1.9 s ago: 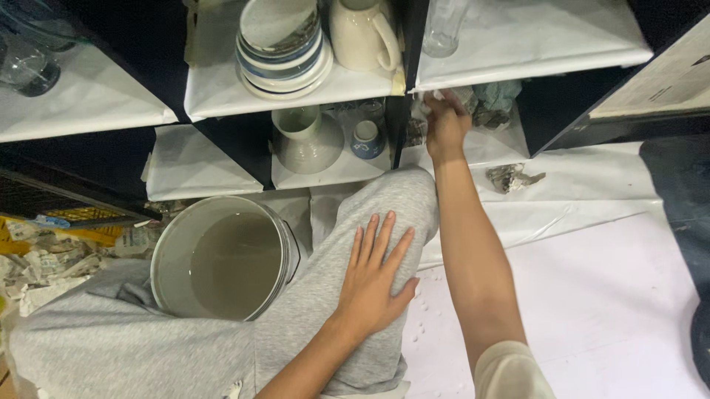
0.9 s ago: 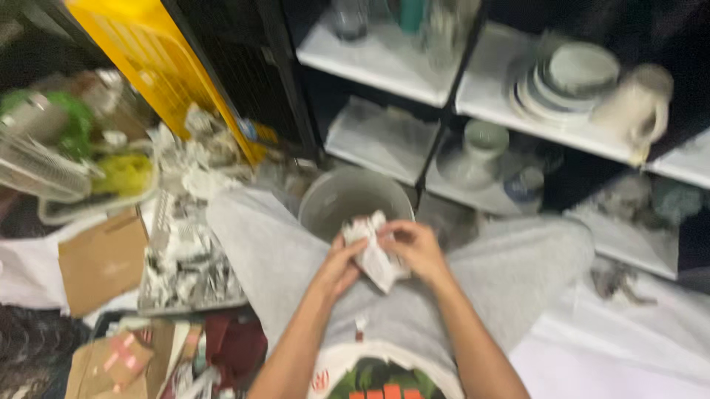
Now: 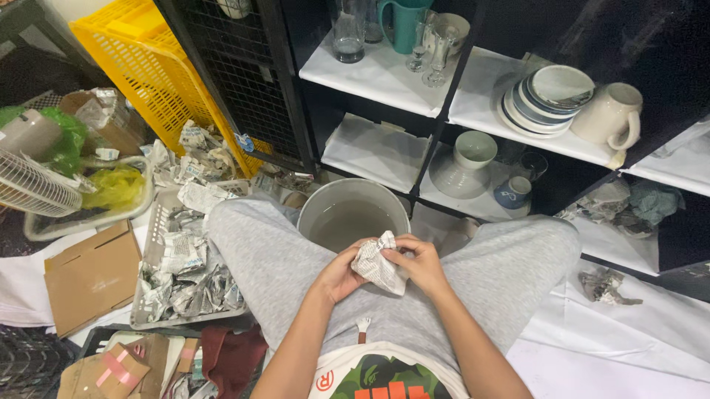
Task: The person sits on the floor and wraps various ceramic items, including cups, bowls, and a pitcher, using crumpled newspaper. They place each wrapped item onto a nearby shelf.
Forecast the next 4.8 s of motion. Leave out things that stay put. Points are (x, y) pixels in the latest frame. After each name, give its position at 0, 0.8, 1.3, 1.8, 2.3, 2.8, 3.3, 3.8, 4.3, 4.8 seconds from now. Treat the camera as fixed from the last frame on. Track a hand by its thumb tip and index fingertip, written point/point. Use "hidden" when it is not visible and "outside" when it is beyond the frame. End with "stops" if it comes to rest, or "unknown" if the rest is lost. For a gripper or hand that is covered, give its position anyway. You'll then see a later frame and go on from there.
small brown ceramic cup: hidden hidden (380, 258) (388, 251) (392, 248) hidden hidden hidden hidden hidden
newspaper sheet with blue headline: (379, 264) (357, 261) (369, 265) (376, 259) (378, 258) (366, 265) (368, 262) (370, 265) (356, 264) (372, 275)
left hand: (364, 248)/(376, 240) (346, 241)/(357, 222) (366, 255)/(371, 223) (371, 247)/(370, 228) (358, 249)/(360, 238) (377, 282)/(379, 240) (378, 272)/(370, 241) (381, 273)/(378, 243) (366, 256)/(359, 231) (379, 295)/(383, 251)
right hand: (387, 255)/(385, 249) (383, 263)/(379, 250) (374, 276)/(379, 239) (382, 265)/(392, 232) (384, 265)/(394, 228) (379, 278)/(373, 257) (379, 266)/(377, 250) (378, 263)/(379, 255) (353, 301)/(351, 296) (376, 275)/(376, 259)

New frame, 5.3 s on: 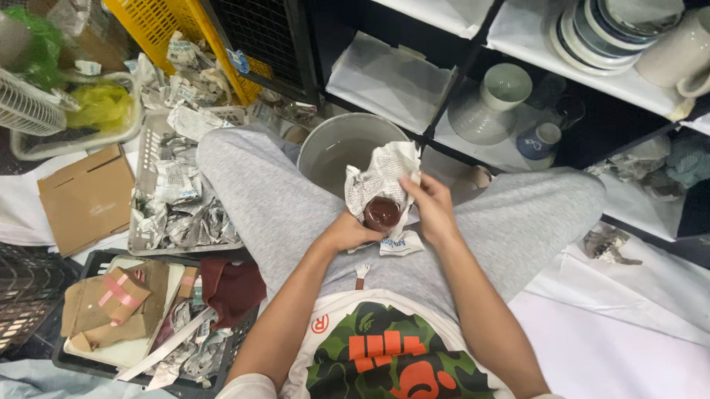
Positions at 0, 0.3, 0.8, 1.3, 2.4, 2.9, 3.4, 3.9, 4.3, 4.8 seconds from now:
small brown ceramic cup: (382, 213) (379, 205) (378, 200) (399, 188) outside outside outside stops
newspaper sheet with blue headline: (384, 186) (375, 181) (373, 169) (367, 172) (388, 188) (388, 191) (386, 186) (382, 192) (392, 194) (399, 200)
left hand: (383, 237)/(386, 208) (384, 232)/(385, 203) (385, 226)/(385, 198) (364, 187)/(370, 181) (377, 198)/(381, 189) (377, 200)/(380, 191) (377, 195)/(379, 187) (358, 180)/(339, 155) (372, 193)/(365, 171) (366, 189)/(360, 189)
right hand: (402, 180)/(399, 174) (409, 192)/(408, 180) (380, 220)/(388, 196) (396, 203)/(404, 199) outside outside (395, 195)/(418, 149) (410, 205)/(411, 171) (414, 192)/(417, 180) (417, 178)/(418, 172)

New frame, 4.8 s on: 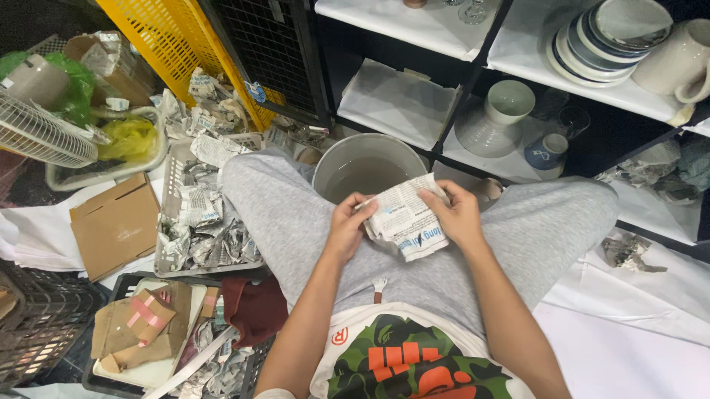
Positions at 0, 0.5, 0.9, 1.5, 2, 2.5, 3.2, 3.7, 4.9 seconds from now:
newspaper sheet with blue headline: (406, 217) (404, 216) (401, 202) (400, 218) (399, 229) (392, 212) (228, 262) (238, 249) hidden
left hand: (374, 208)/(367, 208) (392, 230)/(394, 197) (389, 221)/(382, 192) (381, 223)/(382, 207) (397, 234)/(399, 206) (385, 217)/(387, 209) (221, 265)/(217, 257) (229, 253)/(230, 251) (274, 188)/(265, 175)
right hand: (422, 195)/(423, 189) (407, 216)/(420, 179) (409, 221)/(409, 195) (415, 203)/(410, 196) (393, 215)/(401, 195) (400, 202)/(398, 199) (342, 261)/(335, 258) (341, 271)/(337, 269) (404, 224)/(402, 214)

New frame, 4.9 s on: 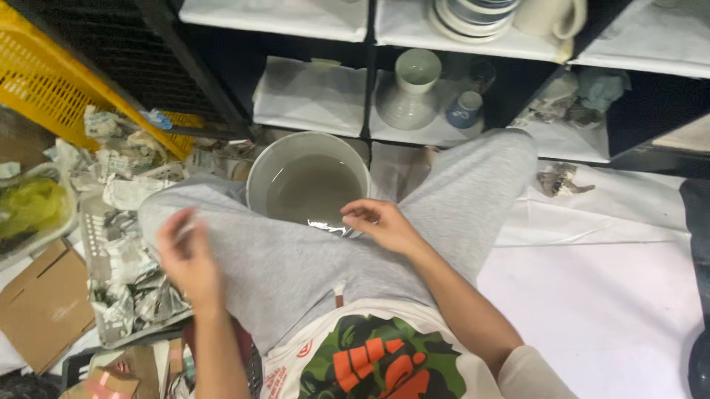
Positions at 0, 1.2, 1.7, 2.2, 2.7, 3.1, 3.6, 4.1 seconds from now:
newspaper sheet with photo and black headline: (557, 94) (557, 94) (553, 89) (560, 118) (343, 196) (312, 220) (318, 226) (336, 229)
left hand: (199, 227)/(186, 216) (486, 261)/(480, 198) (486, 258)/(480, 194) (482, 252)/(471, 194) (312, 184)/(346, 169) (301, 207)/(314, 192) (306, 211)/(316, 197) (343, 235)/(340, 210)
right hand: (349, 223)/(345, 214) (542, 97)/(548, 82) (551, 78)/(552, 74) (558, 144)/(574, 144) (366, 220)/(359, 213) (321, 226)/(322, 207) (332, 209)/(330, 207) (353, 195)/(340, 187)

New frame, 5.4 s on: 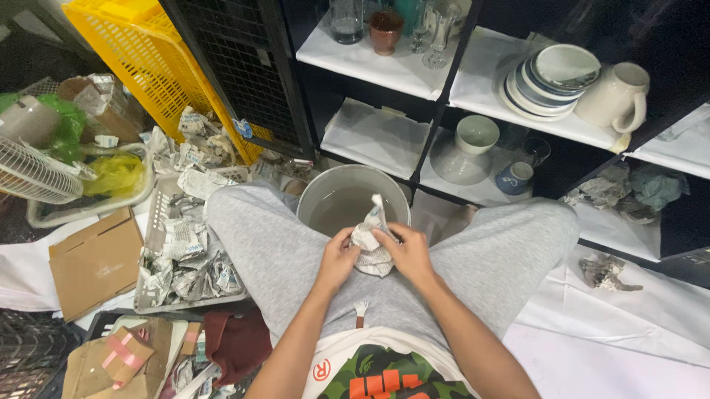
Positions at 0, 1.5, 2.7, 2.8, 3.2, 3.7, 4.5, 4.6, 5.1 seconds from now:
newspaper sheet with photo and black headline: (372, 242) (369, 234) (357, 224) (357, 225) (349, 223) (340, 232) (342, 228) (344, 229) (372, 219)
left hand: (360, 247)/(364, 228) (362, 238)/(367, 232) (362, 239)/(370, 229) (351, 227)/(368, 225) (341, 222)/(362, 221) (341, 232)/(353, 227) (342, 234)/(357, 230) (344, 233)/(359, 228) (372, 267)/(364, 218)
right hand: (377, 234)/(378, 227) (372, 241)/(371, 221) (382, 230)/(388, 224) (383, 230)/(388, 225) (357, 267)/(364, 261) (337, 304)/(336, 292) (358, 252)/(357, 239) (363, 248)/(361, 236) (386, 231)/(386, 219)

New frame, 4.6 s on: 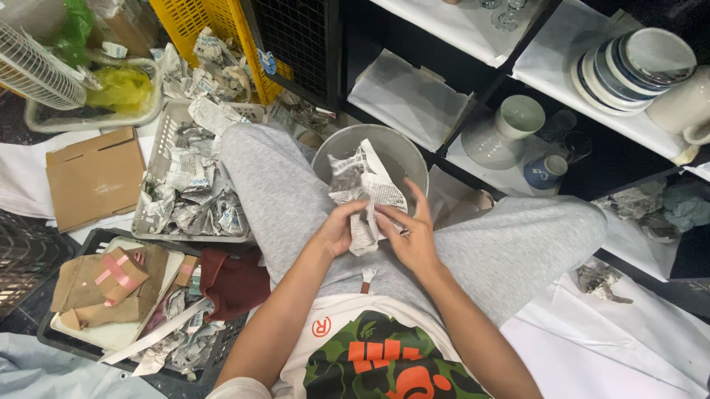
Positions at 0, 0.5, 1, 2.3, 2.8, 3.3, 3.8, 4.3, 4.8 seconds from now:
newspaper sheet with photo and black headline: (364, 195) (396, 190) (401, 184) (390, 185) (385, 183) (379, 183) (362, 185) (384, 183) (380, 192)
left hand: (362, 199)/(377, 197) (389, 238)/(386, 188) (410, 227)/(404, 204) (376, 205)/(381, 198) (379, 209)/(381, 199) (383, 210)/(377, 193) (359, 199)/(363, 189) (372, 206)/(372, 194) (375, 200)/(372, 183)
right hand: (383, 218)/(382, 206) (408, 205)/(409, 193) (410, 206)/(412, 192) (392, 224)/(395, 193) (384, 226)/(397, 205) (384, 229)/(398, 204) (407, 241)/(408, 232) (387, 224)/(415, 182) (415, 201)/(420, 190)

